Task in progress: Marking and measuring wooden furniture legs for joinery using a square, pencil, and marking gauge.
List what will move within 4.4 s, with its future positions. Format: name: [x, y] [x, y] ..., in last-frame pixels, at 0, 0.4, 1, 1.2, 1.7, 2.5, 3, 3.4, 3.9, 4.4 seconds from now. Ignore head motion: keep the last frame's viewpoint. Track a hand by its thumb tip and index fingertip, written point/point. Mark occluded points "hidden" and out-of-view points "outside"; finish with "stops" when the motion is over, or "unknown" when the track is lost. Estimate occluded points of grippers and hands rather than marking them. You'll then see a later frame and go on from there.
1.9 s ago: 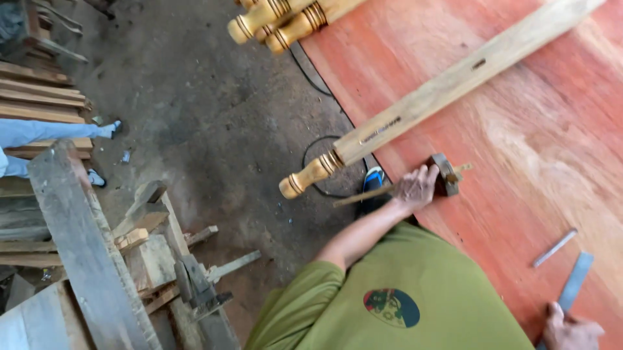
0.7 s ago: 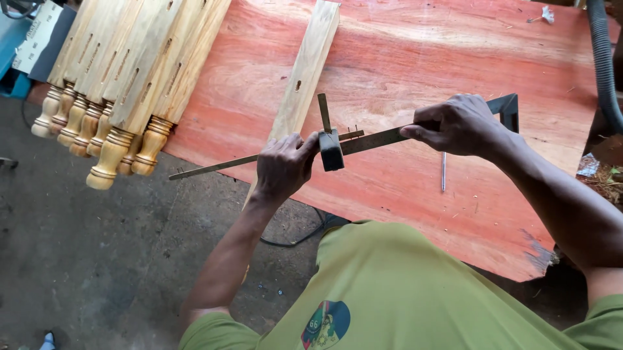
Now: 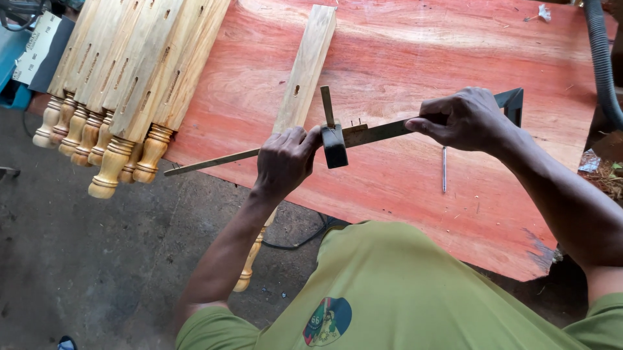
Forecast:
wooden marking gauge: [333, 146] [332, 144] [335, 147] [334, 145] [334, 145] [340, 144] [333, 140] [319, 157] [260, 205] [159, 250]
metal try square: [448, 117] [449, 116] [450, 118] [450, 116] [450, 115] [446, 122] [461, 128] [499, 162] [483, 194] hidden
left hand: [317, 138]/[318, 139] [318, 136]/[318, 129] [321, 138]/[322, 128] [319, 138]/[321, 128] [319, 137]/[320, 127] [320, 139]/[325, 124] [319, 134]/[320, 128] [304, 152]/[302, 145] [247, 211]/[242, 199] [143, 268]/[139, 255]
right hand: [412, 124]/[430, 127] [414, 122]/[436, 127] [413, 124]/[439, 129] [414, 124]/[436, 129] [414, 121]/[437, 128] [418, 124]/[438, 130] [423, 130]/[442, 135] [495, 141]/[499, 160] [422, 152]/[434, 146] [176, 248]/[174, 233]

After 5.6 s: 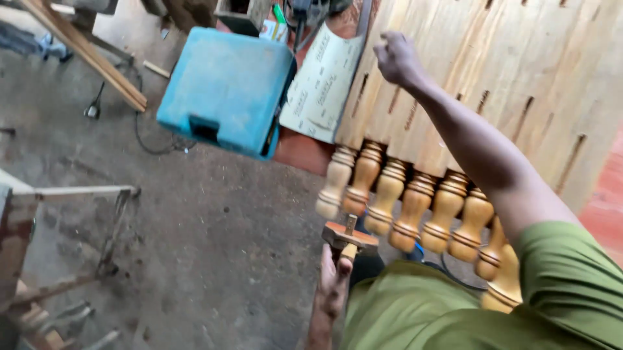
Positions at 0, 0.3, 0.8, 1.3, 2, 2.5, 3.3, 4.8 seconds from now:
wooden marking gauge: [349, 240] [313, 205] [293, 203] [332, 172] outside outside outside outside
left hand: [345, 266]/[345, 235] [303, 227]/[313, 210] [277, 218]/[285, 202] [331, 193]/[325, 174] outside outside outside outside
right hand: [376, 46]/[378, 43] [370, 16]/[376, 5] outside unknown

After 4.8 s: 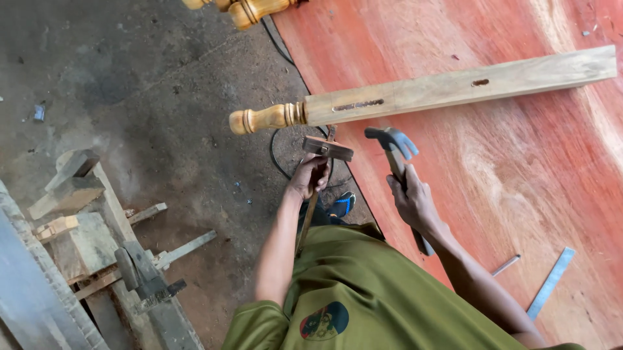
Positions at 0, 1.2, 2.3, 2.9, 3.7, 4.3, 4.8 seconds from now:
wooden marking gauge: [326, 151] [323, 146] [334, 163] [415, 169] [483, 221] [513, 229] [509, 239]
metal try square: [547, 289] [547, 289] [547, 289] [547, 289] [547, 289] [580, 326] [594, 332]
claw hammer: [404, 183] [352, 153] [458, 201] [478, 319] [586, 320] outside outside
left hand: [328, 157]/[329, 161] [323, 150]/[322, 141] [327, 163]/[306, 117] [403, 164]/[425, 109] [481, 209]/[476, 207] [518, 211]/[513, 206] [515, 217]/[511, 215]
right hand: [391, 178]/[396, 177] [347, 158]/[356, 155] [447, 202]/[463, 195] [467, 308]/[484, 320] [570, 291]/[597, 298] [569, 306]/[567, 304] [552, 292]/[549, 300]

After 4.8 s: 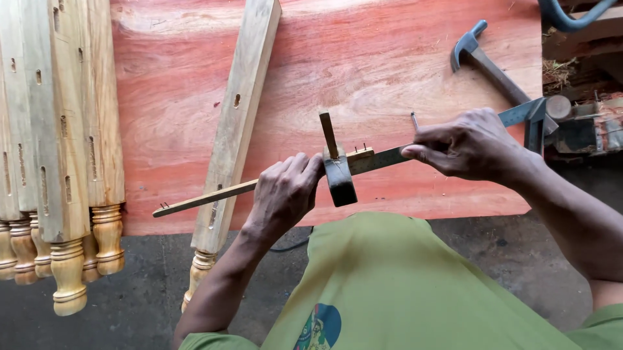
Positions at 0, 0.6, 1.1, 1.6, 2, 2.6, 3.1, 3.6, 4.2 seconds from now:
wooden marking gauge: [337, 176] [336, 179] [336, 180] [334, 181] [334, 180] [329, 180] [326, 180] [320, 175] [313, 170]
metal try square: [458, 134] [455, 138] [460, 138] [459, 139] [459, 138] [455, 138] [452, 137] [449, 138] [445, 159]
left hand: [318, 165]/[315, 167] [309, 168]/[311, 172] [309, 166]/[307, 173] [306, 168]/[308, 170] [306, 168]/[308, 169] [333, 182]/[306, 173] [327, 181]/[302, 171] [325, 182]/[303, 168] [320, 174]/[321, 185]
right hand: [410, 149]/[422, 150] [409, 151]/[418, 152] [411, 151]/[413, 148] [407, 149]/[422, 153] [408, 150]/[415, 153] [403, 149]/[417, 156] [400, 150]/[411, 153] [399, 148]/[410, 148] [404, 159]/[415, 165]

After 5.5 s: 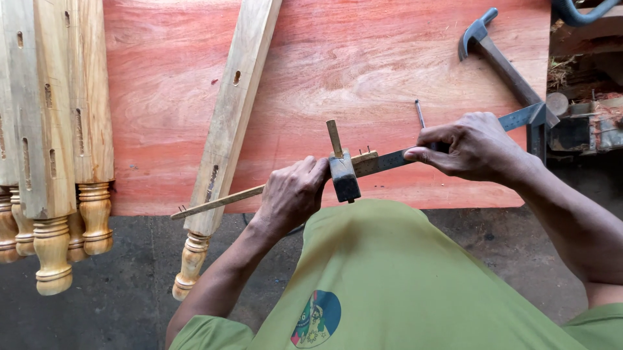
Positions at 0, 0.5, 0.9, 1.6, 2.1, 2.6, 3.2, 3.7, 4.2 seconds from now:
wooden marking gauge: [343, 176] [342, 176] [341, 176] [340, 170] [317, 185] [360, 185] [377, 185] [311, 169] [322, 170]
metal try square: [459, 139] [455, 139] [455, 138] [458, 140] [484, 160] [456, 170] [398, 153] [459, 147] [448, 134]
left hand: [324, 172]/[321, 173] [324, 171]/[319, 173] [321, 172]/[319, 172] [319, 168]/[320, 163] [314, 214]/[315, 211] [349, 211]/[347, 222] [354, 195]/[354, 194] [288, 161]/[291, 161] [291, 157]/[294, 163]
right hand: [411, 154]/[425, 155] [409, 154]/[425, 155] [408, 153]/[423, 155] [412, 147]/[420, 148] [466, 143]/[467, 157] [445, 160]/[434, 167] [398, 145]/[379, 154] [413, 158]/[423, 155] [397, 151]/[413, 149]

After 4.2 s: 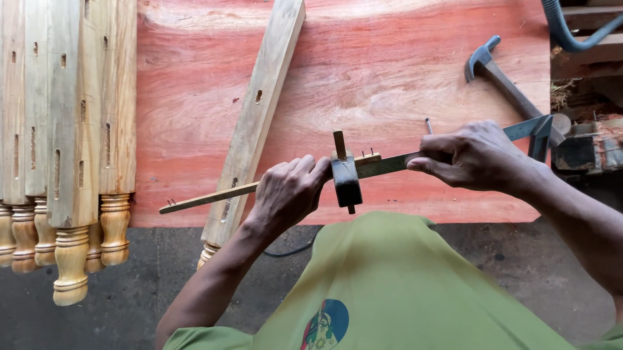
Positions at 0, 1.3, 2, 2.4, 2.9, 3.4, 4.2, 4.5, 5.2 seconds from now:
wooden marking gauge: [345, 179] [342, 181] [354, 182] [353, 182] [325, 169] [319, 160] [355, 153] [354, 166] [359, 172]
metal try square: [464, 147] [491, 156] [475, 153] [470, 153] [488, 148] [473, 161] [453, 116] [498, 146] [482, 140]
left hand: [315, 167]/[318, 173] [322, 174]/[328, 171] [335, 169]/[333, 173] [334, 169]/[330, 174] [310, 179]/[309, 178] [309, 167]/[311, 167] [332, 153]/[341, 139] [332, 152]/[334, 146] [328, 161]/[340, 152]
right hand: [415, 163]/[430, 161] [442, 168]/[457, 169] [426, 170]/[436, 167] [423, 168]/[437, 166] [426, 162]/[446, 162] [419, 154]/[434, 160] [446, 107]/[435, 121] [447, 156]/[466, 158] [431, 156]/[444, 155]

